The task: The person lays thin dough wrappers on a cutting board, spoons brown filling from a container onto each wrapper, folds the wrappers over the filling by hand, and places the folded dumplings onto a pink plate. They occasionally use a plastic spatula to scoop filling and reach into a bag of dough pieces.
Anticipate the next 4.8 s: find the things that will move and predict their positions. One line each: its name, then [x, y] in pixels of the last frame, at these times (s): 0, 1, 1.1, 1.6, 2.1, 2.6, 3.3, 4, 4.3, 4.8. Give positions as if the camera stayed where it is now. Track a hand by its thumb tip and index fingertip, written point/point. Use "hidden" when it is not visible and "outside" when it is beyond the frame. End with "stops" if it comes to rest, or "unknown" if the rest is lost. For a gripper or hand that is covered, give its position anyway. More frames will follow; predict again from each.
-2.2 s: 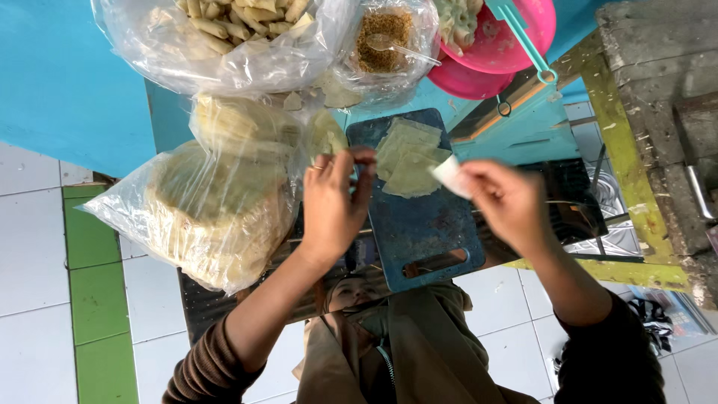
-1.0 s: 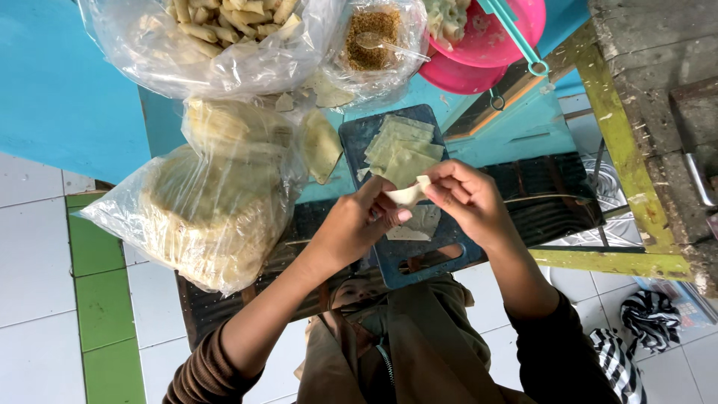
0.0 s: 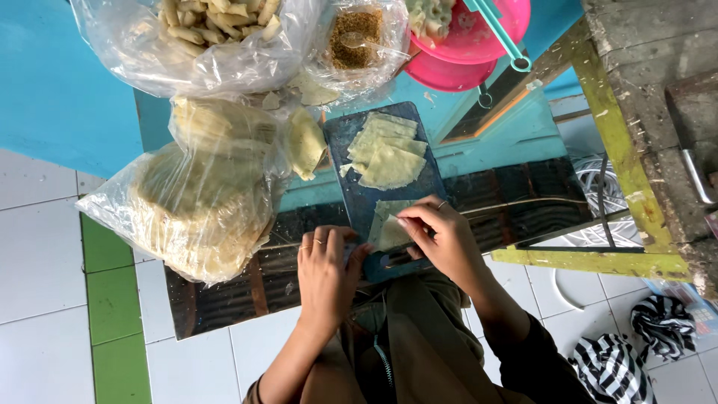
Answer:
clear plastic spoon: [371, 44] [371, 44] [371, 44] [374, 48] [371, 54] [383, 54] [423, 221] [418, 235] [418, 120] [378, 47]
left hand: [368, 246]/[351, 236] [372, 241]/[356, 224] [372, 241]/[354, 225] [376, 240]/[354, 224] [378, 241]/[355, 225] [382, 240]/[358, 222] [384, 243]/[359, 217] [383, 246]/[362, 219] [383, 248]/[362, 221] [386, 253]/[371, 232]
right hand: [406, 223]/[406, 216] [429, 120]/[434, 100] [415, 85]/[417, 72] [388, 64]/[403, 47] [384, 53]/[387, 47] [414, 60]/[415, 54] [462, 228]/[460, 216] [466, 242]/[468, 241] [465, 130]/[473, 123] [411, 192]/[419, 180]

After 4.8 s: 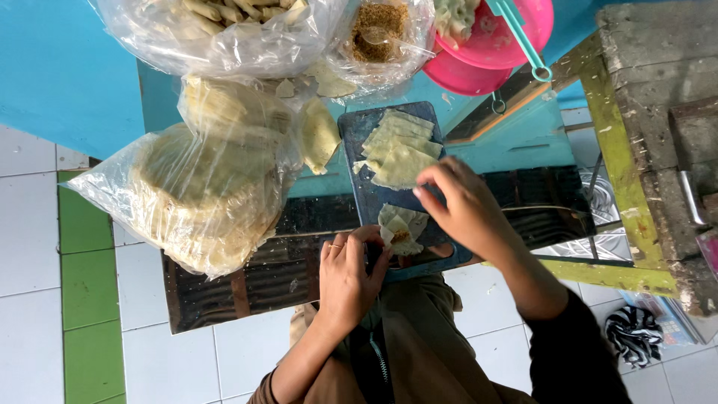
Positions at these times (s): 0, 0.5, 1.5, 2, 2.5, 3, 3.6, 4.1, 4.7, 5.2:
small thin dough wrapper: [398, 232] [399, 231] [401, 237] [394, 227] [394, 230] [391, 225] [392, 220] [389, 218] [386, 197] [402, 74]
square thin dough wrapper: [404, 223] [397, 223] [394, 225] [391, 219] [392, 222] [391, 218] [392, 215] [388, 216] [386, 197] [401, 74]
left hand: [387, 254]/[374, 231] [387, 251]/[391, 237] [382, 241]/[384, 229] [389, 237]/[383, 233] [388, 252]/[389, 235] [387, 229]/[378, 230] [386, 220]/[377, 221] [382, 221]/[377, 219] [378, 136]/[376, 116] [372, 141]/[368, 136]
right hand: [418, 193]/[427, 182] [412, 223]/[418, 211] [405, 259]/[400, 232] [408, 229]/[408, 214] [417, 241]/[408, 229] [405, 229]/[403, 221] [403, 222]/[405, 213] [405, 215]/[402, 209] [410, 208]/[384, 180] [429, 88]/[437, 76]

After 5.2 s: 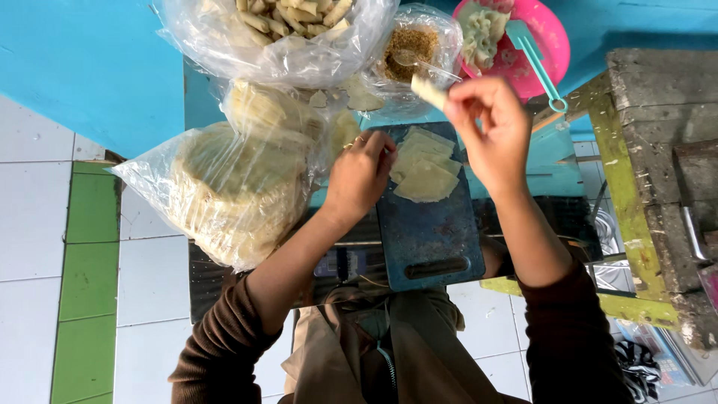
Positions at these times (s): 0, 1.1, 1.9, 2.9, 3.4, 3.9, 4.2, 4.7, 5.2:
clear plastic spoon: [422, 64] [423, 70] [430, 81] [446, 191] [448, 190] [429, 58] [416, 68] stops
left hand: [391, 154]/[387, 149] [403, 190]/[394, 178] [400, 190]/[398, 168] [418, 199]/[395, 168] [397, 192]/[394, 167] [400, 193]/[408, 169] [401, 201]/[413, 172] [400, 208]/[404, 173] [401, 197]/[412, 170]
right hand: [451, 107]/[459, 97] [449, 62]/[450, 55] [471, 88]/[467, 78] [490, 203]/[490, 195] [497, 202]/[495, 197] [460, 70]/[469, 43] [439, 165]/[448, 160] [429, 189]/[440, 174] [434, 198]/[423, 188]

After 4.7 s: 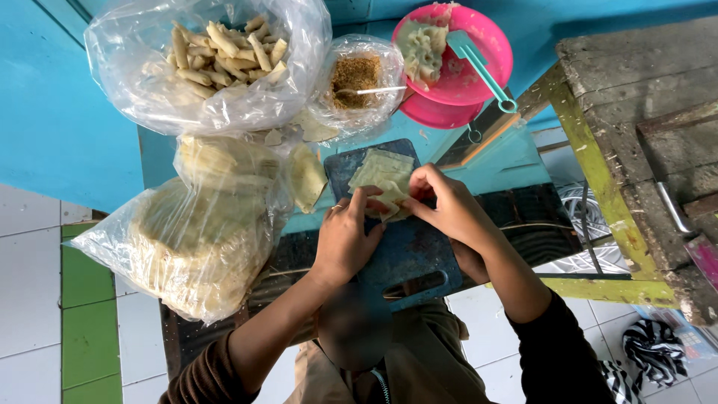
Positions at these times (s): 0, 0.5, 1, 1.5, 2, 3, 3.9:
left hand: [380, 227]/[377, 193] [378, 217]/[384, 189] [375, 223]/[394, 186] [380, 222]/[397, 191] [390, 213]/[380, 179] [379, 204]/[370, 196] [379, 199]/[378, 197]
right hand: [406, 204]/[415, 188] [412, 212]/[399, 204] [404, 230]/[395, 209] [407, 230]/[402, 211] [404, 210]/[401, 196] [397, 201]/[406, 193] [400, 197]/[403, 190]

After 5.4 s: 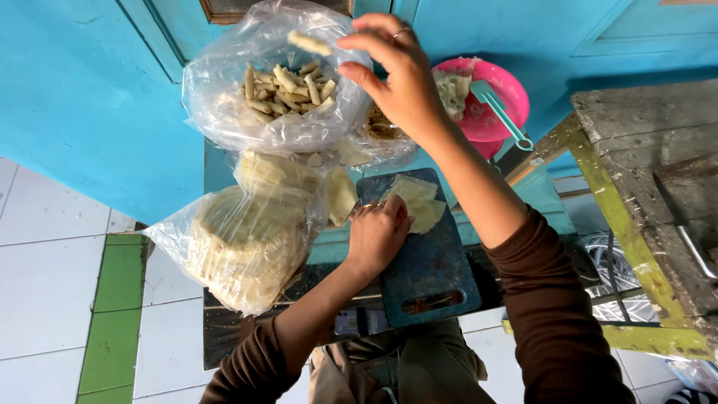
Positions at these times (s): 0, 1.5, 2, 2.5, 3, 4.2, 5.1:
clear plastic spoon: hidden [397, 128] [390, 127] [434, 192] [440, 213] [404, 133] [404, 133]
left hand: [411, 219]/[400, 214] [405, 227]/[396, 208] [401, 228]/[393, 208] [407, 229]/[396, 206] [417, 231]/[398, 205] [412, 244]/[399, 208] [401, 236]/[403, 230]
right hand: [350, 67]/[354, 50] [408, 122]/[408, 117] [407, 121]/[404, 129] [469, 194]/[462, 196] [474, 217]/[472, 210] [438, 211]/[450, 206] [429, 209]/[427, 189]

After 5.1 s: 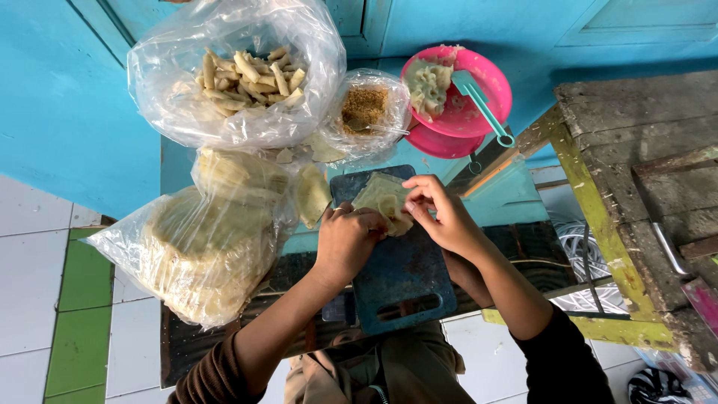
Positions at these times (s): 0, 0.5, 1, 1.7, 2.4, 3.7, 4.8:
left hand: [380, 234]/[382, 228] [382, 217]/[375, 212] [381, 218]/[380, 214] [383, 209]/[374, 202] [377, 218]/[374, 216] [372, 229]/[356, 214] [383, 220]/[369, 206]
right hand: [409, 207]/[407, 186] [397, 224]/[390, 198] [399, 214]/[403, 206] [398, 204]/[401, 199] [400, 218]/[401, 210] [411, 216]/[391, 202] [384, 115]/[391, 104]

